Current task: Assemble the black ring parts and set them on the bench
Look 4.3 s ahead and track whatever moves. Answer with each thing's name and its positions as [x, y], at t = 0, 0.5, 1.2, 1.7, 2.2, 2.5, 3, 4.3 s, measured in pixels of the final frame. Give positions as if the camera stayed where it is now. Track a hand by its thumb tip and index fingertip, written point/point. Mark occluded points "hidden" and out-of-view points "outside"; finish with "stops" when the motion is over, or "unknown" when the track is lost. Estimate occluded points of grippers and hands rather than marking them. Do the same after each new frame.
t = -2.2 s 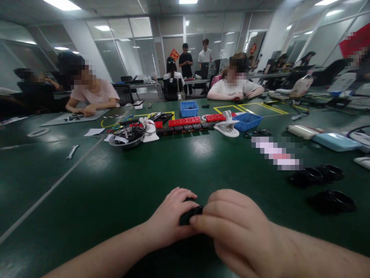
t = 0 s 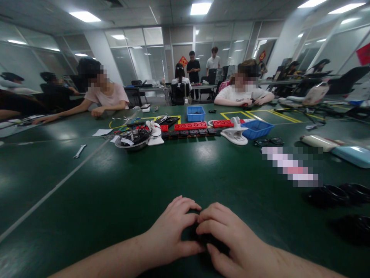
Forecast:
black threaded cylindrical fitting: [193, 233] [205, 232] [201, 238] [192, 233] [207, 232] [209, 241] [204, 242] [206, 251]
black ring nut: hidden hidden hidden hidden [216, 226] [218, 236] [213, 241] [216, 247]
left hand: [203, 252]/[205, 232] [203, 251]/[209, 222] [202, 251]/[207, 228] [205, 251]/[208, 225] [203, 248]/[202, 202] [204, 246]/[224, 231] [221, 268]/[204, 234] [205, 268]/[217, 242]
right hand: [215, 245]/[197, 241] [212, 251]/[197, 224] [214, 244]/[194, 239] [222, 255]/[195, 251] [224, 248]/[203, 212] [214, 257]/[204, 231] [205, 270]/[204, 239] [208, 275]/[205, 247]

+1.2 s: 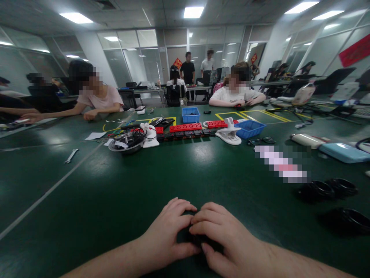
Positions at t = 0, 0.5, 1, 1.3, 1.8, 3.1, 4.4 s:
black threaded cylindrical fitting: [195, 239] [187, 234] [202, 233] [204, 241] [199, 243] [200, 251] [208, 250]
black ring nut: hidden hidden [211, 226] [213, 235] [208, 242] [211, 247] hidden
left hand: [197, 252]/[202, 229] [200, 252]/[203, 225] [198, 249]/[196, 203] [198, 247]/[217, 231] [215, 268]/[199, 235] [199, 268]/[210, 242] [201, 274]/[224, 267]
right hand: [207, 244]/[189, 241] [215, 254]/[189, 253] [218, 247]/[198, 213] [209, 257]/[199, 232] [200, 271]/[200, 239] [203, 275]/[200, 247] [204, 273]/[205, 250]

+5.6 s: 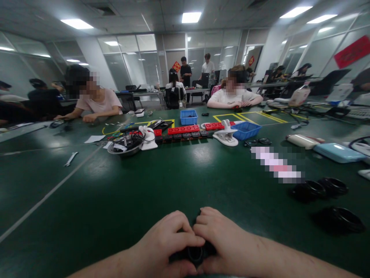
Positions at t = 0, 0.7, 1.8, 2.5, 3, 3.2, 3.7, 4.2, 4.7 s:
left hand: [201, 277]/[207, 246] [192, 256]/[210, 257] [196, 263]/[210, 243] [192, 269]/[203, 235] [203, 273]/[199, 243] outside/[193, 237] [193, 256]/[208, 249] outside/[198, 236] [196, 258]/[211, 247]
right hand: outside/[198, 250] [197, 277]/[197, 249] outside/[196, 247] outside/[192, 243] outside/[194, 245] [200, 276]/[194, 243] outside/[196, 246] [198, 277]/[191, 241] outside/[197, 248]

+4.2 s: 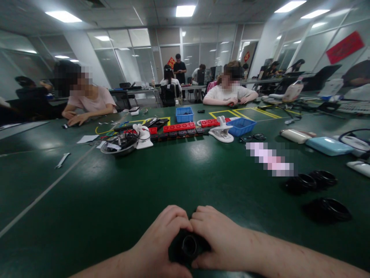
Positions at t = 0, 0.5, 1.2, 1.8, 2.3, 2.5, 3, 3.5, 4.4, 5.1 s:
black threaded cylindrical fitting: [189, 245] [191, 250] [191, 252] [189, 246] [190, 251] [190, 248] [189, 246] [191, 245] [188, 244] [187, 244]
left hand: outside/[193, 233] [190, 255]/[205, 243] [186, 263]/[203, 243] [199, 275]/[197, 236] [182, 249]/[203, 245] [191, 256]/[203, 240] [185, 265]/[194, 228] [191, 256]/[196, 240] [198, 275]/[189, 238] [188, 245]/[185, 236]
right hand: [194, 273]/[187, 238] [194, 273]/[193, 244] [193, 273]/[191, 243] [195, 271]/[189, 241] [193, 272]/[192, 243] [194, 272]/[190, 242] [193, 273]/[186, 237] [194, 273]/[191, 241] stops

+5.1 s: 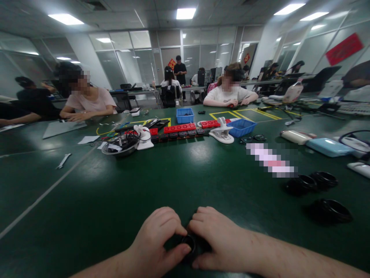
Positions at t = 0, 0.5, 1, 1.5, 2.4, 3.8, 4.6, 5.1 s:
black threaded cylindrical fitting: [188, 245] [192, 251] [189, 246] [191, 249] [188, 246] [179, 218] stops
black ring nut: [201, 244] [201, 245] [201, 245] [201, 244] [199, 241] [193, 211] [196, 209] [196, 209]
left hand: [190, 245]/[186, 237] [187, 253]/[206, 245] outside/[199, 232] [190, 257]/[204, 241] [187, 277]/[192, 219] [182, 228]/[178, 215] [182, 232]/[178, 216] [182, 232]/[179, 216]
right hand: [194, 274]/[192, 241] [192, 274]/[192, 245] [194, 275]/[181, 238] [193, 275]/[191, 244] outside/[179, 228] [195, 221]/[198, 221] [194, 216]/[189, 212] [195, 219]/[190, 214]

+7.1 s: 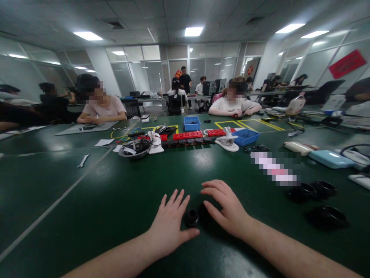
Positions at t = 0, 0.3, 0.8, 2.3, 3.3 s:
black threaded cylindrical fitting: [192, 218] [187, 218] [196, 183] hidden hidden
right hand: [207, 203]/[200, 196] [185, 226]/[180, 201] [192, 186]/[193, 181] [325, 276]/[314, 252] [351, 222]/[359, 221]

